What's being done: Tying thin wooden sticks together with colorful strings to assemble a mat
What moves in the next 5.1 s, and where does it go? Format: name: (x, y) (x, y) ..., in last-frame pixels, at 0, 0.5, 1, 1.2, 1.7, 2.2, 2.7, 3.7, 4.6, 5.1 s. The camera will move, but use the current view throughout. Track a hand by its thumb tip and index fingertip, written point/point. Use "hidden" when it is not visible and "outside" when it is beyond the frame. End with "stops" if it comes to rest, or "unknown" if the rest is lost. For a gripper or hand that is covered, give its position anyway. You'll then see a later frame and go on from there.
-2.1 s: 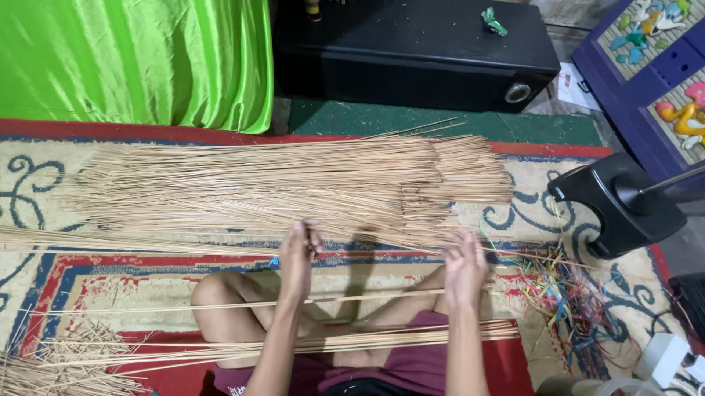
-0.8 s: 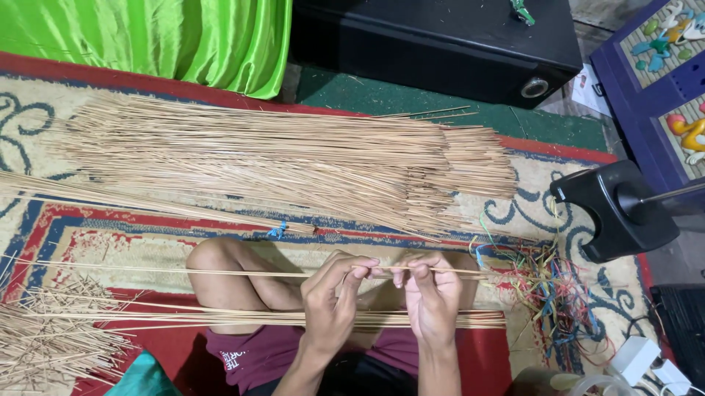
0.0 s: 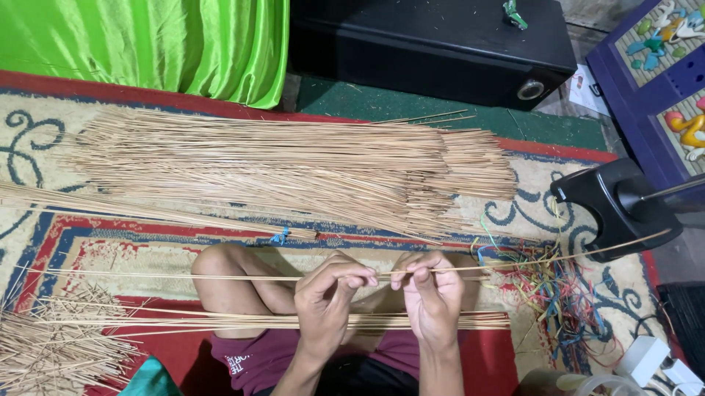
thin wooden stick: (527, 262) (534, 276) (532, 290) (516, 276) (490, 272) (475, 273) (461, 270) (445, 271) (386, 270) (375, 264)
left hand: (361, 281)/(374, 273) (349, 265)/(367, 264) (355, 264)/(369, 263) (348, 261)/(361, 260) (355, 264)/(368, 262) (353, 263)/(363, 263) (347, 259)/(360, 258) (345, 266)/(353, 264) (347, 266)/(354, 268) (341, 256)/(347, 262)
right hand: (418, 273)/(411, 271) (413, 263)/(411, 237) (401, 270)/(401, 244) (407, 267)/(408, 239) (400, 262)/(400, 238) (395, 262)/(394, 244) (400, 261)/(397, 243) (415, 268)/(402, 269) (405, 262)/(403, 247) (418, 263)/(424, 242)

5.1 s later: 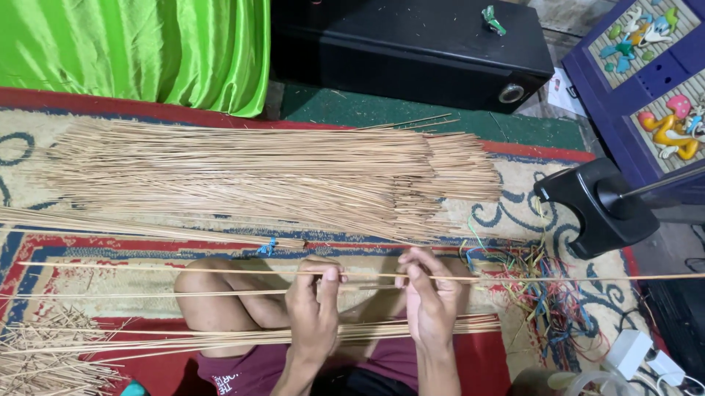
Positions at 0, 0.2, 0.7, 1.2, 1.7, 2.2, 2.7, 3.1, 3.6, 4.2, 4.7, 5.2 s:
thin wooden stick: (366, 275) (353, 273) (338, 275) (355, 268) (332, 266) (307, 265) (305, 270) (304, 269) (302, 273) (304, 271) (303, 269) (298, 271)
left hand: (331, 270)/(337, 275) (332, 270)/(338, 272) (335, 271)/(342, 277) (324, 265)/(328, 270) (330, 263)/(336, 268) (325, 262)/(331, 269) (346, 267)/(350, 273) (350, 267)/(361, 270) (353, 271)/(363, 272) (347, 269)/(356, 271) (334, 267)/(343, 268) (361, 269)/(366, 269)
right hand: (410, 272)/(414, 251) (408, 271)/(413, 252) (411, 272)/(411, 250) (409, 264)/(413, 244) (413, 266)/(415, 240) (413, 268)/(404, 270) (408, 269)/(398, 268) (412, 269)/(403, 268) (404, 272)/(396, 272) (405, 270)/(393, 267) (392, 277)/(388, 274) (393, 268)/(386, 270)

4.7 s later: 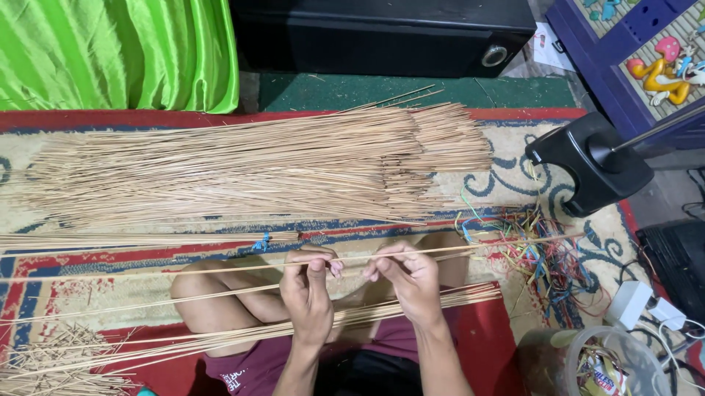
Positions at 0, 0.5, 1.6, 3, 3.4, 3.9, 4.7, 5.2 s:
thin wooden stick: (286, 264) (282, 264) (250, 257) (244, 262) (235, 271) (238, 275) (249, 268) (219, 222)
left hand: (316, 259)/(326, 259) (344, 258)/(350, 256) (343, 269)/(340, 256) (343, 272)/(321, 265) (341, 282)/(338, 275) (346, 276)/(361, 274) (355, 274)/(371, 277) (340, 263)/(352, 254)
right hand: (378, 261)/(375, 258) (377, 252)/(371, 255) (406, 255)/(404, 262) (433, 259)/(425, 261) (442, 260)/(434, 260) (449, 271)/(435, 266) (454, 265)/(431, 267) (411, 287)/(406, 274)

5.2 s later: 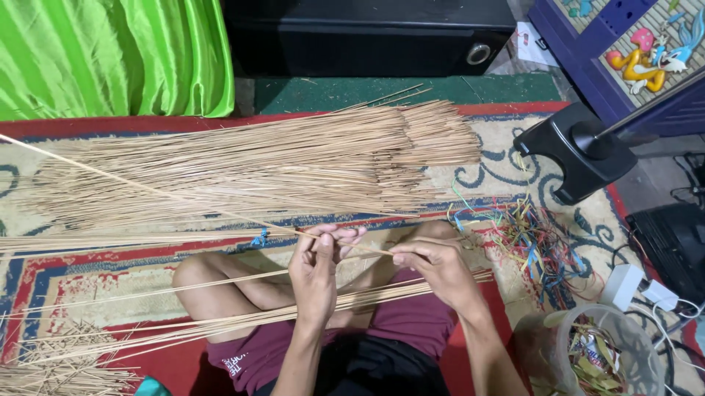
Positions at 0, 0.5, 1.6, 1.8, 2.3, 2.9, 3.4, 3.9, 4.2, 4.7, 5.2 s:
thin wooden stick: (215, 210) (223, 230) (250, 277) (244, 281) (248, 273) (238, 271) (240, 275) stops
thin wooden stick: hidden hidden hidden hidden hidden hidden hidden hidden hidden (298, 182) (338, 197)
left hand: (325, 236)/(337, 230) (288, 228)/(302, 221) (350, 272)/(345, 248) (330, 268)/(338, 259) (329, 265)/(336, 252) (331, 258)/(328, 262) (328, 269)/(328, 266) (282, 221)/(276, 222) (281, 217)/(274, 213) (267, 176)/(273, 190) (285, 200)/(296, 201)
right hand: (395, 261)/(390, 250) (388, 242)/(386, 248) (405, 260)/(401, 243) (406, 256)/(409, 258) (402, 247)/(396, 243) (403, 250)/(403, 252) (401, 259)/(397, 255) (352, 184)/(364, 185) (362, 180)/(364, 183) (413, 180)/(417, 176) (418, 187)/(474, 185)

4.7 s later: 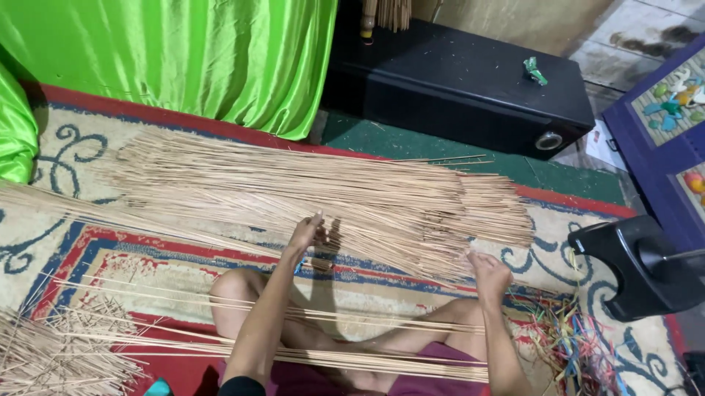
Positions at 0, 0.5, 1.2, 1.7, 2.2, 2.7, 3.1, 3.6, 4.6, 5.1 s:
thin wooden stick: (347, 225) (387, 253) (566, 326) (592, 343) (600, 355) (624, 368) outside (611, 385) outside (619, 391)
left hand: (320, 213)/(320, 225) (333, 242)/(344, 246) (374, 273)/(392, 279) (425, 303)/(440, 308) (442, 317)/(454, 317) (439, 332)/(449, 329) (401, 305)/(422, 321) (430, 316)/(415, 341) (415, 319)/(413, 332) (405, 329)/(413, 337)
right hand: (462, 254)/(467, 251) (471, 266)/(532, 281) (508, 302)/(509, 285) (484, 317)/(466, 319) (492, 327)/(481, 332) (493, 339)/(486, 342) (473, 335)/(467, 338) (479, 339)/(472, 347) (469, 357)/(463, 351) (464, 355)/(455, 351)

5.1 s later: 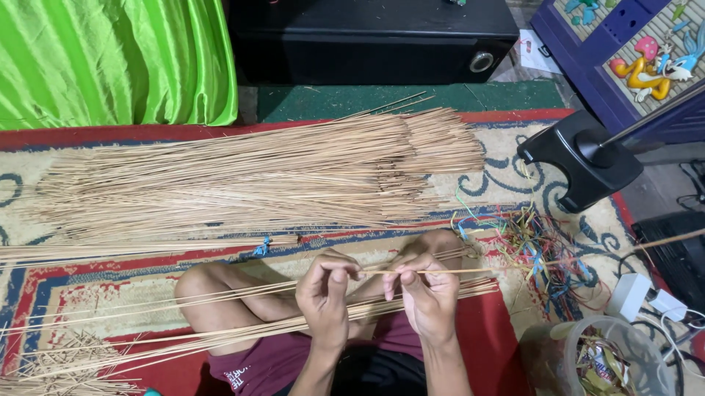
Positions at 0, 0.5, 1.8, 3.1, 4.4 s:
thin wooden stick: (534, 265) (510, 255) (519, 258) (515, 281) (465, 260)
right hand: (404, 276)/(399, 275) (402, 263)/(394, 262) (406, 266)/(394, 266) (396, 267)/(387, 256) (409, 260)/(393, 258)

